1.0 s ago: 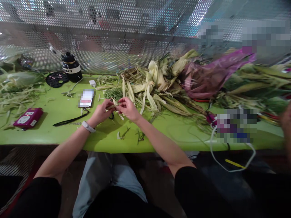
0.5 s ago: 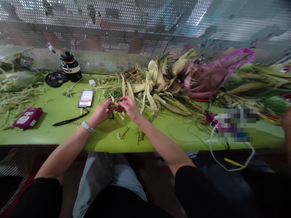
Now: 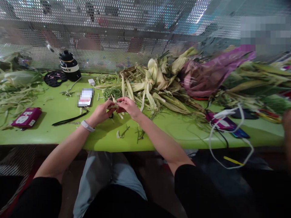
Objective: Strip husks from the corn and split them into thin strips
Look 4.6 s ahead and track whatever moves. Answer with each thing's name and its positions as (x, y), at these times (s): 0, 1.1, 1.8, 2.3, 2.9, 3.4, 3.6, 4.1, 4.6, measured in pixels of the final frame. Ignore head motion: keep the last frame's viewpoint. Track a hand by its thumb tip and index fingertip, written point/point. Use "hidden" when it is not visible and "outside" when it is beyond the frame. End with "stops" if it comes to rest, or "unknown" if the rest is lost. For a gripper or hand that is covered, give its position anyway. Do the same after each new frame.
pale corn husk strips: (115, 104) (119, 112) (115, 106) (113, 104) (110, 102) (110, 100) stops
left hand: (114, 110)/(114, 106) (118, 115)/(119, 118) (118, 108)/(118, 107) (117, 107)/(117, 106) (115, 104)/(112, 105) (112, 102)/(110, 102) (110, 99)/(109, 100) (114, 102)/(113, 102) (110, 99)/(111, 99)
right hand: (114, 103)/(117, 102) (113, 104)/(116, 105) (117, 98)/(121, 105) (122, 94)/(125, 99) (117, 103)/(117, 106) (120, 100)/(121, 103) (117, 102)/(119, 105) (109, 113)/(110, 115) (108, 114)/(112, 118)

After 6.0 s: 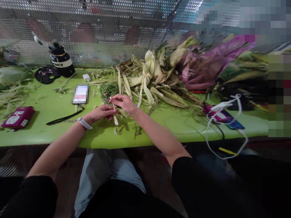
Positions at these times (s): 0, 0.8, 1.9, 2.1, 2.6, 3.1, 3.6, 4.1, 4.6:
pale corn husk strips: (114, 109) (113, 106) (105, 98) (105, 96) (105, 97) (109, 99) (110, 105) stops
left hand: (118, 111)/(119, 116) (115, 106)/(113, 110) (106, 96)/(107, 96) (107, 98)/(107, 95) (111, 100)/(107, 101) (109, 100)/(111, 101) (114, 111)/(114, 112) (115, 109)/(113, 114) (115, 108)/(113, 112)
right hand: (109, 101)/(110, 103) (113, 94)/(120, 103) (105, 107)/(109, 112) (109, 99)/(113, 106) (109, 99)/(116, 106) (114, 97)/(115, 100) (111, 99)/(109, 99) (110, 98)/(111, 100) (111, 96)/(118, 105)

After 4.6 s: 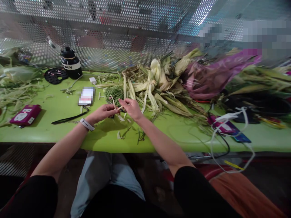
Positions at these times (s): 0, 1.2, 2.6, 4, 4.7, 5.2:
pale corn husk strips: (116, 107) (113, 100) (113, 102) (114, 102) (113, 105) (114, 110)
left hand: (121, 112)/(118, 115) (115, 102)/(113, 100) (118, 104)/(114, 112) (116, 104)/(115, 106) (113, 104)/(114, 109) (118, 112)/(115, 116)
right hand: (118, 99)/(124, 108) (113, 107)/(116, 106) (117, 106)/(117, 111) (116, 105)/(119, 111) (117, 103)/(120, 107) (115, 103)/(121, 111)

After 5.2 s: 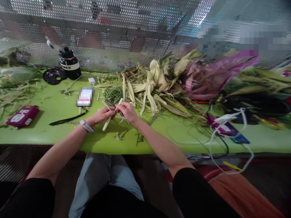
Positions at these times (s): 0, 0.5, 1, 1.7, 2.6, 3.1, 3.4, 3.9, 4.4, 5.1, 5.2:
pale corn husk strips: (113, 111) (111, 107) (111, 102) (115, 104) (114, 103) (110, 103) (111, 103) (118, 99) (109, 99) (111, 103) (112, 104)
left hand: (117, 113)/(114, 117) (114, 103)/(112, 110) (117, 104)/(113, 112) (118, 111)/(117, 112) (115, 108)/(115, 109) (107, 104)/(109, 105) (109, 101)/(109, 105) (119, 111)/(122, 104) (111, 100)/(113, 103) (113, 108)/(113, 109) (111, 108)/(111, 108)
right hand: (114, 104)/(120, 112) (113, 106)/(117, 113) (111, 111)/(114, 107) (115, 105)/(115, 107) (115, 105)/(116, 102) (111, 112)/(116, 106) (116, 106)/(116, 107) (119, 102)/(120, 104) (111, 109)/(111, 108) (114, 106)/(114, 108) (114, 106)/(114, 108)

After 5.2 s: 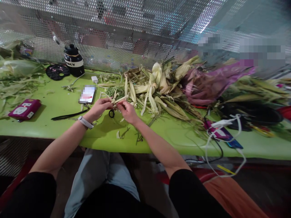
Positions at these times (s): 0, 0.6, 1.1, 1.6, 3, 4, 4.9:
left hand: (114, 106)/(114, 106) (118, 103)/(115, 107) (116, 102)/(111, 105) (114, 101)/(110, 104) (117, 104)/(119, 103) (115, 105)/(117, 101) (117, 105)/(116, 102)
right hand: (117, 104)/(116, 106) (116, 104)/(119, 104) (117, 103)/(120, 100) (115, 107)/(114, 103) (119, 102)/(120, 105) stops

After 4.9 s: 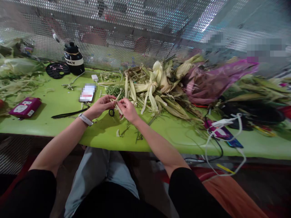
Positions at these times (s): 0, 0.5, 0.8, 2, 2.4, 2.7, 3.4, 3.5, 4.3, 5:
right hand: (116, 102)/(119, 105) (116, 102)/(118, 104) (117, 102)/(118, 104) (120, 100)/(120, 102) (119, 99)/(121, 101) (118, 101)/(119, 99) (116, 104)/(119, 97) (116, 103)/(119, 97) (119, 102)/(123, 95) (118, 104)/(123, 97)

